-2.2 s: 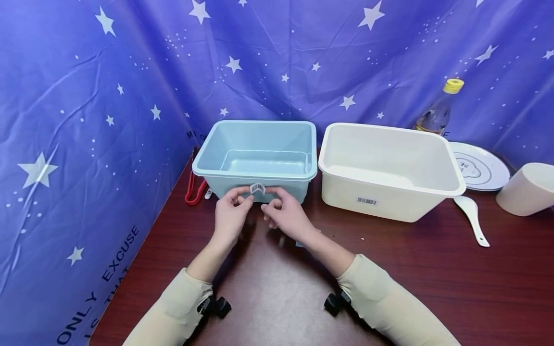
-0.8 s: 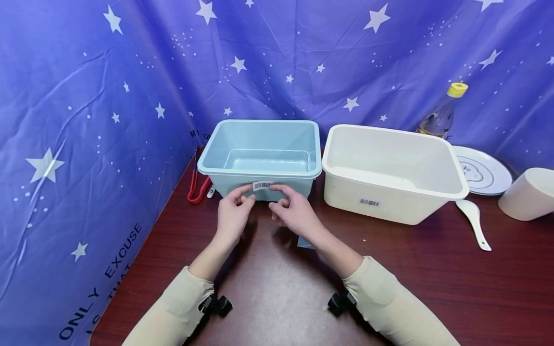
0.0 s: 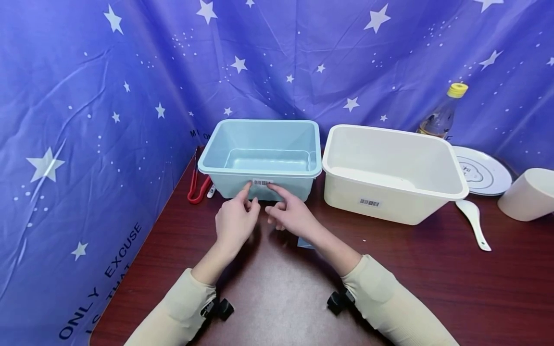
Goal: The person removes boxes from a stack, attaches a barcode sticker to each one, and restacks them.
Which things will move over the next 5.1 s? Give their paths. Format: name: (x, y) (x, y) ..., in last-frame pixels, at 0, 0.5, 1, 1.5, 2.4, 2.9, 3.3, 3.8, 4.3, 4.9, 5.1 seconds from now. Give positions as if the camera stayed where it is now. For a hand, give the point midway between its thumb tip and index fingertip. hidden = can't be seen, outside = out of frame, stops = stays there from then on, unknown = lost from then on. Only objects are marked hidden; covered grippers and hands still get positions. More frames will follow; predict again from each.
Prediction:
white plastic box: (391, 172) (391, 172) (391, 172) (391, 172) (391, 172) (391, 172) (391, 172) (391, 172) (394, 173) (414, 180) (415, 180)
left hand: (256, 190) (260, 191) (272, 190) (300, 187) (339, 172) (338, 165) (335, 163) (333, 162) (337, 175) (356, 184) (357, 184)
right hand: (269, 197) (271, 196) (288, 199) (310, 212) (379, 184) (447, 167) (476, 165) (464, 178) (451, 189) (468, 194) (468, 193)

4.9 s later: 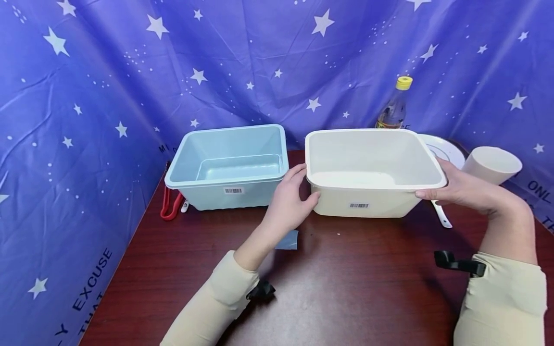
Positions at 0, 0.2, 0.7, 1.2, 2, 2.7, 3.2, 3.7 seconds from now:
white plastic box: (372, 171) (374, 171) (373, 170) (369, 170) (375, 157) (375, 131) (355, 117) (326, 113)
left hand: (319, 181) (321, 180) (319, 174) (318, 170) (314, 159) (297, 143) (274, 132) (246, 123)
right hand: (421, 178) (421, 177) (429, 169) (425, 169) (439, 158) (441, 138) (425, 130) (402, 121)

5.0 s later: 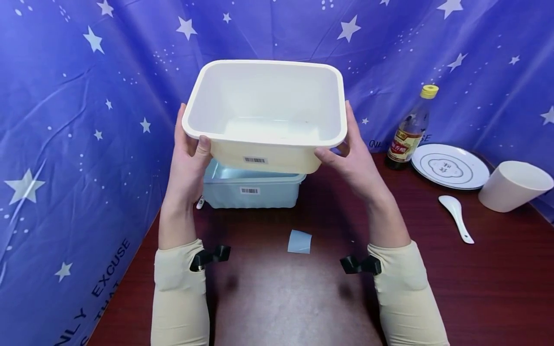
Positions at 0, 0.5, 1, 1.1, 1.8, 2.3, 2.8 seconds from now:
white plastic box: (266, 114) (252, 117) (246, 126) (246, 129) (247, 141) (249, 148) (249, 151)
left hand: (196, 119) (182, 119) (183, 124) (185, 126) (195, 142) (199, 152) (204, 160)
right hand: (335, 121) (320, 121) (310, 130) (309, 132) (305, 143) (300, 150) (299, 155)

